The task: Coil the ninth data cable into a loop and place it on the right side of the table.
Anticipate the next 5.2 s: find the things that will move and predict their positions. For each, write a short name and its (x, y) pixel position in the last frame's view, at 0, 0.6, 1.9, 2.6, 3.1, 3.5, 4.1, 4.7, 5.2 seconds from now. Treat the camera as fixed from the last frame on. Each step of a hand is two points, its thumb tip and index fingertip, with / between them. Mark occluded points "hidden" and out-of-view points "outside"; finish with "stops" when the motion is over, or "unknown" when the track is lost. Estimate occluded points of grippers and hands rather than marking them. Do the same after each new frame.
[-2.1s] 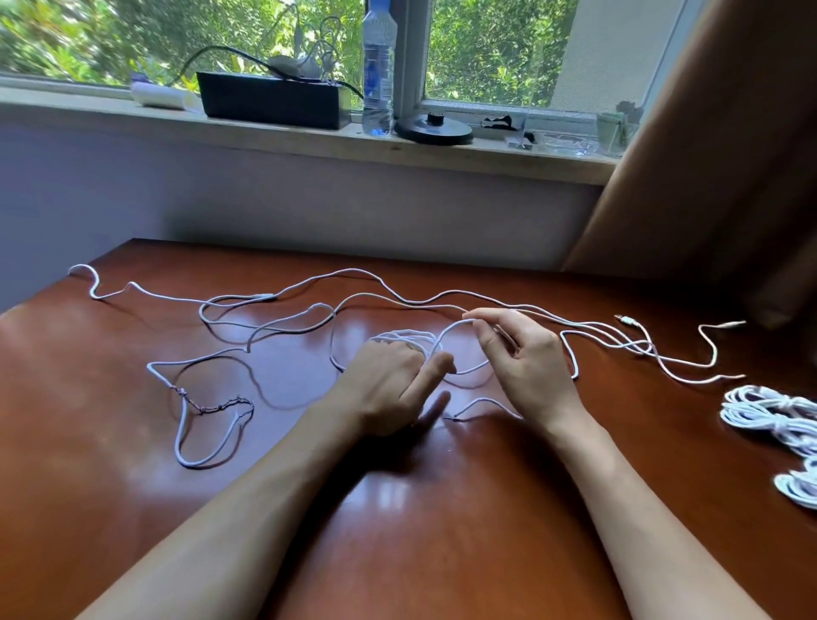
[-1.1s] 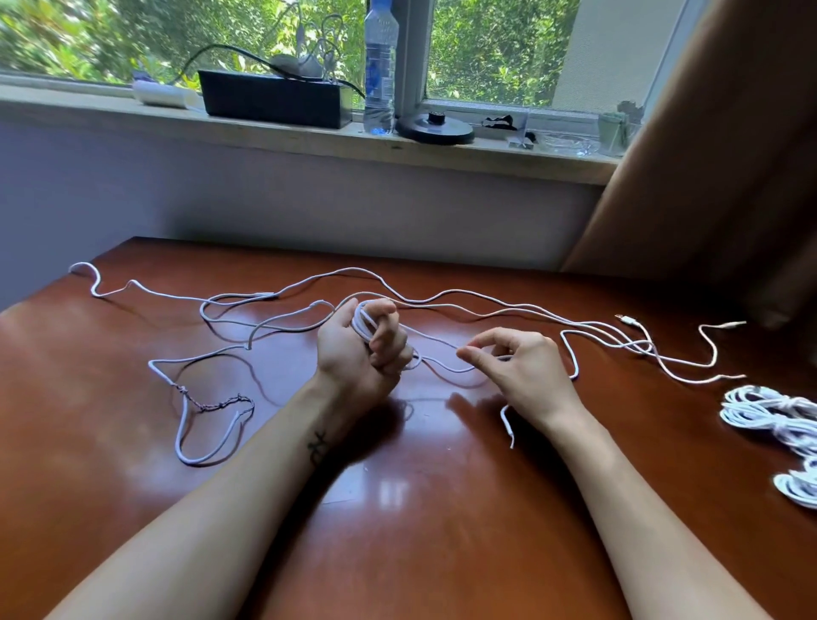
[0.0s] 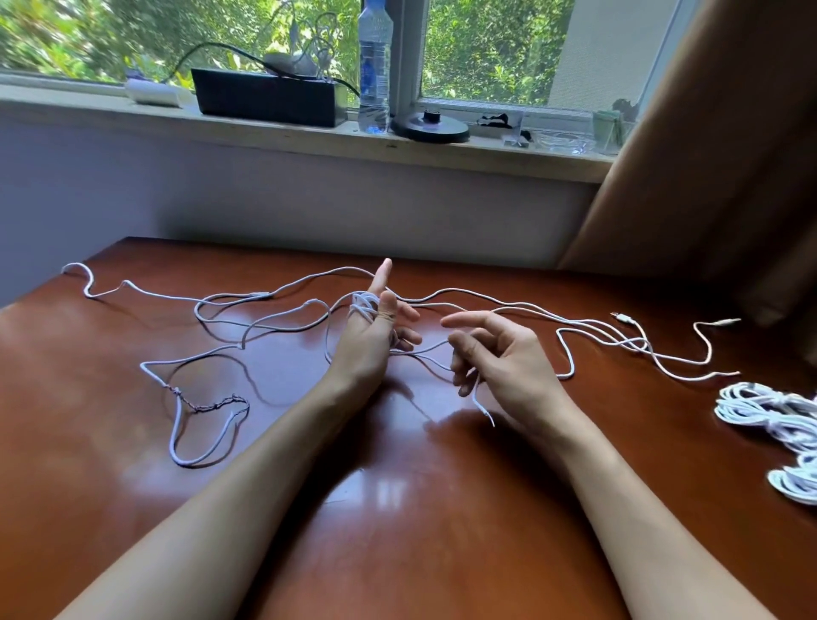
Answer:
white data cable: (366, 306) (397, 331) (419, 368) (439, 354) (449, 334) (454, 332) (453, 364) (452, 370) (451, 356)
left hand: (390, 289)/(385, 259) (382, 276)/(409, 277) (410, 300)/(448, 412) (444, 331)/(452, 346) (440, 335)/(443, 341) (437, 331)/(440, 346) (434, 349)/(428, 363) (432, 348)/(428, 361) (428, 335)/(435, 345)
right hand: (452, 337)/(442, 325) (459, 330)/(441, 324) (442, 352)/(414, 342) (458, 335)/(455, 342) (483, 318)/(476, 337) (487, 316)/(475, 343) (498, 308)/(481, 325) (501, 307)/(482, 319) (491, 327)/(497, 333)

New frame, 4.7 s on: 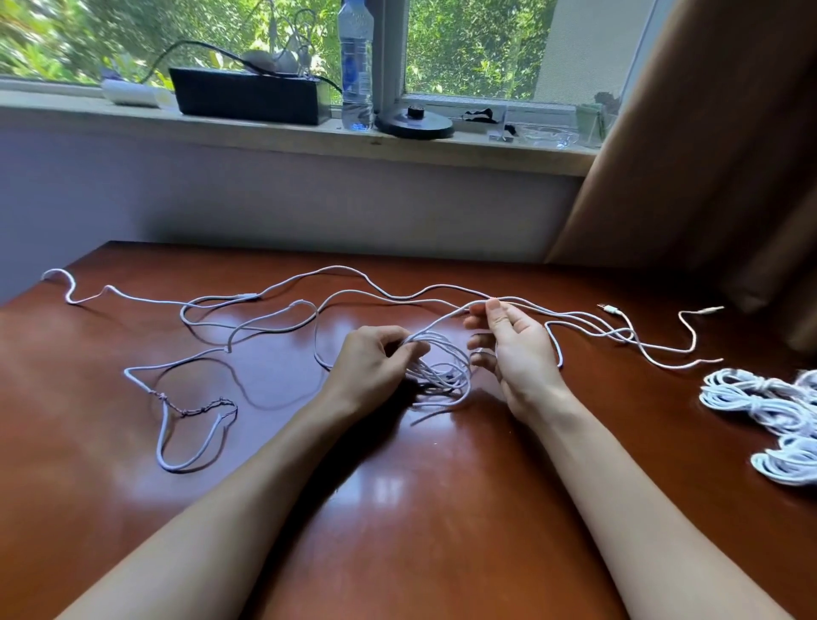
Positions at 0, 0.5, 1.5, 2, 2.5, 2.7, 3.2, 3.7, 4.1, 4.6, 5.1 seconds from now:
white data cable: (440, 366) (439, 352) (398, 312) (401, 327) (414, 335) (419, 334) (420, 336) (416, 327) (413, 334) (423, 345) (446, 356)
left hand: (420, 344)/(417, 357) (416, 332)/(423, 341) (374, 305)/(386, 320) (381, 316)/(390, 334) (407, 324)/(415, 341) (417, 333)/(425, 343) (438, 359)/(423, 359) (411, 332)/(423, 336) (403, 337)/(400, 329) (408, 347)/(410, 339) (428, 356)/(442, 353)
right hand: (488, 302)/(470, 314) (479, 321)/(485, 328) (429, 342)/(428, 339) (426, 344)/(421, 343) (435, 345)/(429, 351) (439, 346)/(433, 353) (440, 351)/(434, 354) (451, 332)/(446, 333) (448, 330)/(444, 330) (454, 323)/(448, 329) (466, 312)/(460, 317)

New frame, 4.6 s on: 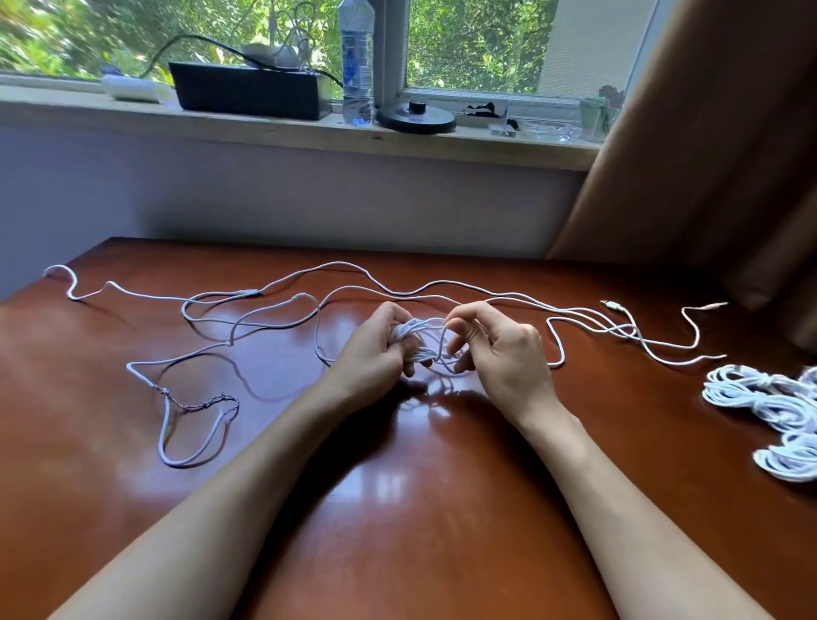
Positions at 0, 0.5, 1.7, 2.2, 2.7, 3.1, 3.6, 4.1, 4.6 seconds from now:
white data cable: (424, 341) (448, 352) (437, 310) (411, 329) (416, 337) (436, 344) (444, 351) (454, 348) (454, 332)
left hand: (409, 343)/(411, 335) (429, 352)/(443, 349) (426, 323)/(424, 312) (386, 337)/(390, 316) (398, 354)/(424, 338) (415, 345)/(435, 336) (424, 337)/(437, 341) (436, 341)/(448, 337) (437, 330)/(450, 318)
right hand: (455, 319)/(450, 324) (467, 308)/(462, 312) (440, 332)/(436, 354) (416, 360)/(423, 371) (436, 337)/(430, 344) (460, 330)/(443, 334) (462, 320)/(451, 327) (455, 318)/(453, 333) (445, 339)/(445, 344)

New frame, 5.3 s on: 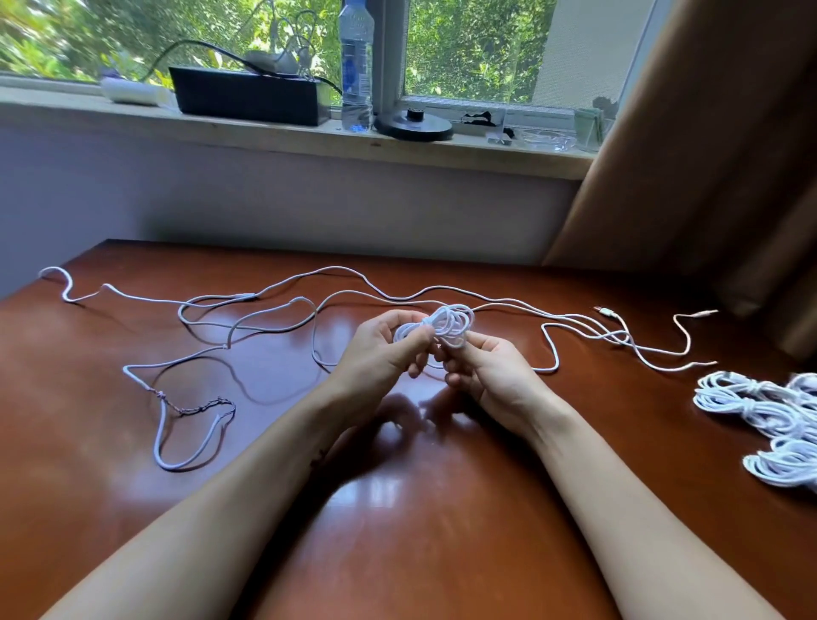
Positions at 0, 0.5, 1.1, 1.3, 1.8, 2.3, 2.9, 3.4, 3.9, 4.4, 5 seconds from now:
white data cable: (440, 326) (429, 314) (426, 318) (425, 318) (434, 319) (438, 331) (430, 333) (424, 337) (428, 353) stops
left hand: (433, 334)/(434, 330) (417, 324)/(416, 317) (424, 328)/(406, 327) (429, 331)/(410, 332) (432, 336)/(416, 334) (438, 349)/(419, 345) (434, 344)/(427, 340) (424, 346)/(425, 339) (427, 363)/(429, 349) stops
right hand: (439, 336)/(433, 346) (436, 334)/(432, 339) (435, 330)/(430, 327) (433, 328)/(427, 330) (434, 330)/(423, 338) (441, 331)/(449, 318) (435, 331)/(441, 330) (445, 321)/(430, 333) (445, 333)/(441, 335) (444, 338)/(440, 336) (452, 346)/(445, 345)

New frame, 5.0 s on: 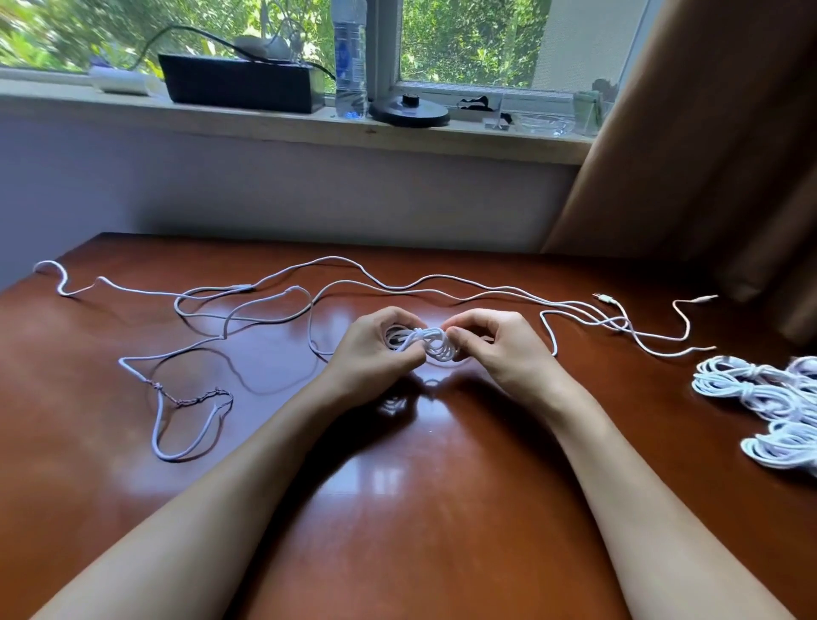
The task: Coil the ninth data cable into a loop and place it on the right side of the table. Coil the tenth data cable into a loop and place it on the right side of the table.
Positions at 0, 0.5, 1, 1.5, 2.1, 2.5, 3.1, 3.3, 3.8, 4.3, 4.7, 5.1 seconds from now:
white data cable: (425, 341) (437, 335) (525, 358) (642, 374) (731, 394) (745, 400) (733, 390) (721, 391) stops
white data cable: (309, 325) (309, 325) (309, 325) (309, 325) (309, 325) (309, 325) (309, 325) (309, 325) (309, 325) (357, 338) (307, 347) (307, 338)
left hand: (421, 350)/(425, 335) (438, 341)/(436, 332) (526, 367)/(521, 352) (632, 382)/(635, 368) (712, 405)/(715, 384) (728, 412)/(721, 390) (683, 367)/(686, 359) (663, 356)/(666, 347) (619, 338)/(627, 328) (603, 315)/(611, 317) (575, 311)/(580, 309) (515, 316)/(518, 306)
right hand: (450, 334)/(442, 333) (461, 351)/(457, 336) (547, 377)/(549, 363) (669, 395)/(672, 382) (769, 402)/(767, 387) (780, 403)/(775, 388) (780, 388)/(758, 371) (747, 368)/(730, 355) (670, 352)/(660, 337) (658, 348)/(648, 346) (626, 341)/(616, 339) (572, 324)/(563, 321)

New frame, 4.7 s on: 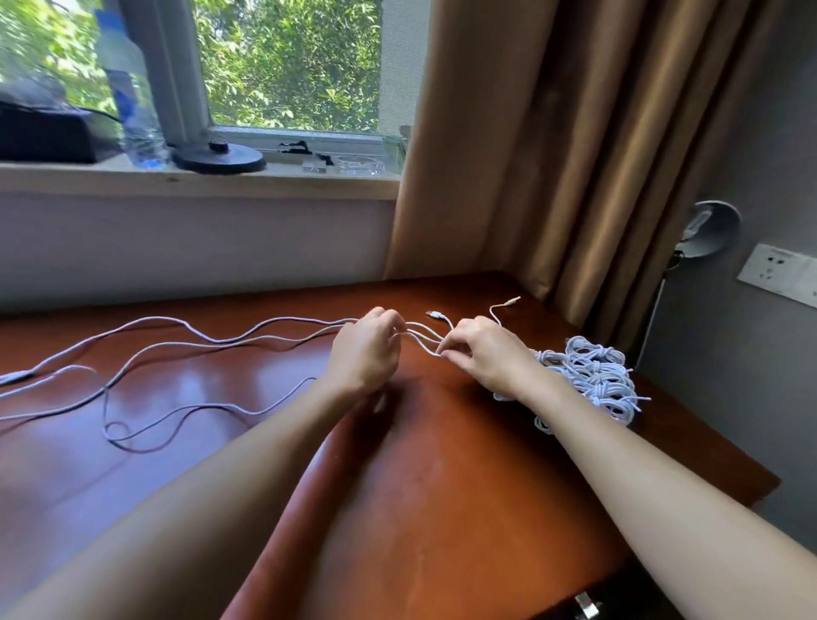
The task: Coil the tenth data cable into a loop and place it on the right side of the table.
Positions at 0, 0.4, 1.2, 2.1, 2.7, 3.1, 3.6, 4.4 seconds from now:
white data cable: (107, 432) (36, 455) outside (43, 423) (82, 398) (85, 388) (47, 374) (59, 374)
left hand: (397, 334)/(402, 331) (334, 351)/(338, 341) (307, 387)/(302, 386) (198, 361)/(210, 366) (196, 350)/(190, 350) (192, 336)/(168, 368) (138, 319)/(169, 315) (144, 330)/(164, 313)
right hand: (441, 353)/(436, 353) (388, 349)/(381, 347) (312, 337)/(309, 341) (273, 358)/(273, 353) (276, 347)/(280, 342) (267, 352)/(272, 349) (246, 393)/(230, 389) (220, 409)/(205, 402)

